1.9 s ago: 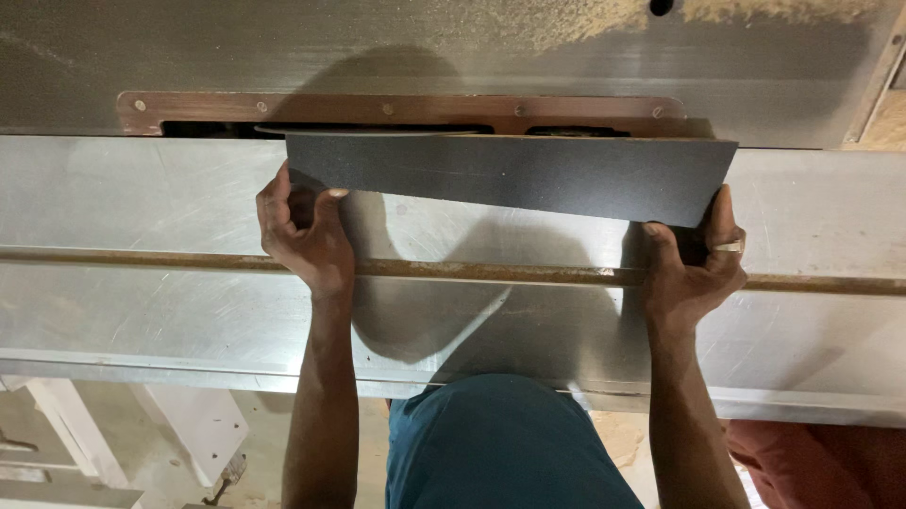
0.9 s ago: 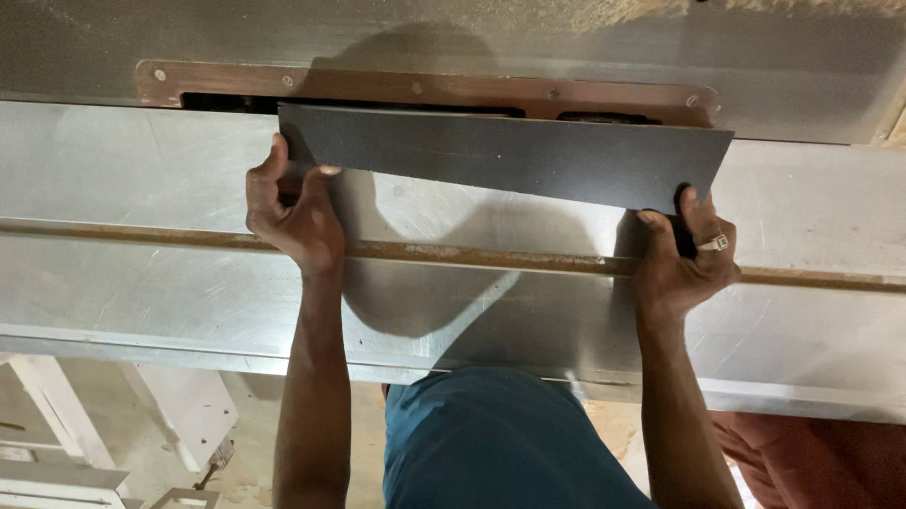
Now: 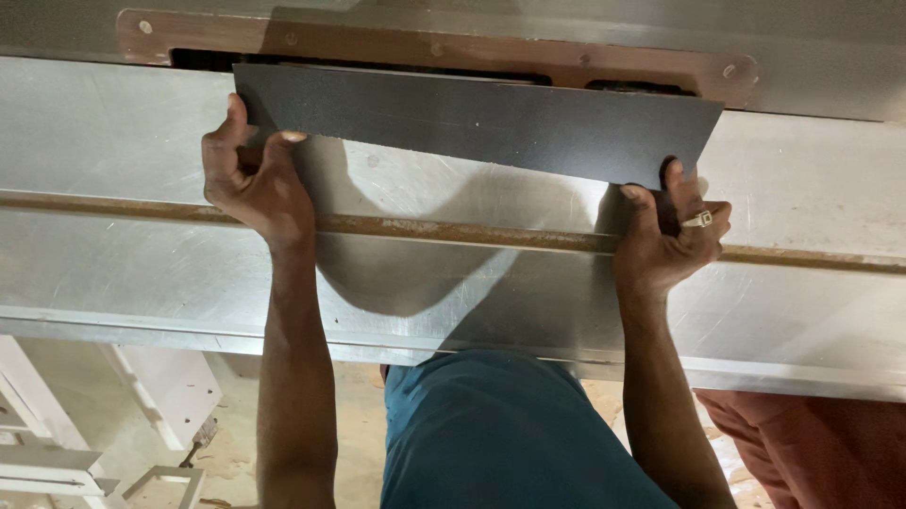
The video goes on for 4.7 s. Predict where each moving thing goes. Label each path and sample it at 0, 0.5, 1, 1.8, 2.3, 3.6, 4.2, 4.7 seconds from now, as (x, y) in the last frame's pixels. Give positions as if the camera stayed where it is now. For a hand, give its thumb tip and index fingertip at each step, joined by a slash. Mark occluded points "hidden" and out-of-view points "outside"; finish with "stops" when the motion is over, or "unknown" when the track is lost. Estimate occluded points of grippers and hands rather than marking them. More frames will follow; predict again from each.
tapered black laminated particleboard piece: (476, 122) (464, 121) (462, 115) (448, 113) (437, 117) (409, 112) (396, 111) (385, 114)
left hand: (276, 134)/(247, 104) (274, 134)/(233, 99) (267, 130)/(228, 98) (256, 126)/(229, 109) (240, 132)/(208, 102) (212, 148)/(180, 119) (206, 156)/(167, 139) (197, 166)/(155, 149)
right hand: (625, 187)/(669, 170) (614, 189)/(656, 172) (616, 183)/(652, 166) (602, 183)/(641, 164) (593, 178)/(630, 157) (559, 161)/(595, 140) (547, 151)/(583, 122) (538, 151)/(572, 120)

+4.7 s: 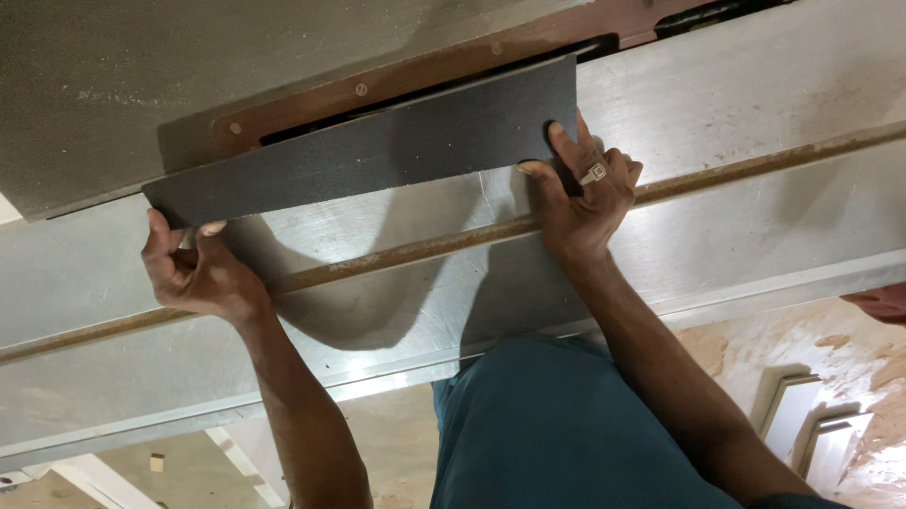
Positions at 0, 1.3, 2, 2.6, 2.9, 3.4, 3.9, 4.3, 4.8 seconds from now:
tapered black laminated particleboard piece: (368, 151) (462, 277) (453, 283) (444, 274) (395, 312) (592, 364) (748, 387) (733, 392) (709, 388)
left hand: (208, 224)/(166, 216) (504, 328)/(474, 310) (509, 314)/(488, 290) (584, 326)/(586, 319) (487, 332)/(461, 297) (544, 393)/(542, 343) (562, 383)/(586, 353) (577, 407)/(603, 368) (590, 433)/(634, 383)
right hand: (525, 165)/(554, 130) (615, 285)/(661, 241) (611, 273)/(620, 243) (600, 273)/(597, 247) (530, 306)/(538, 271) (722, 378)/(734, 355) outside (777, 395)/(779, 353) (801, 422)/(800, 347)

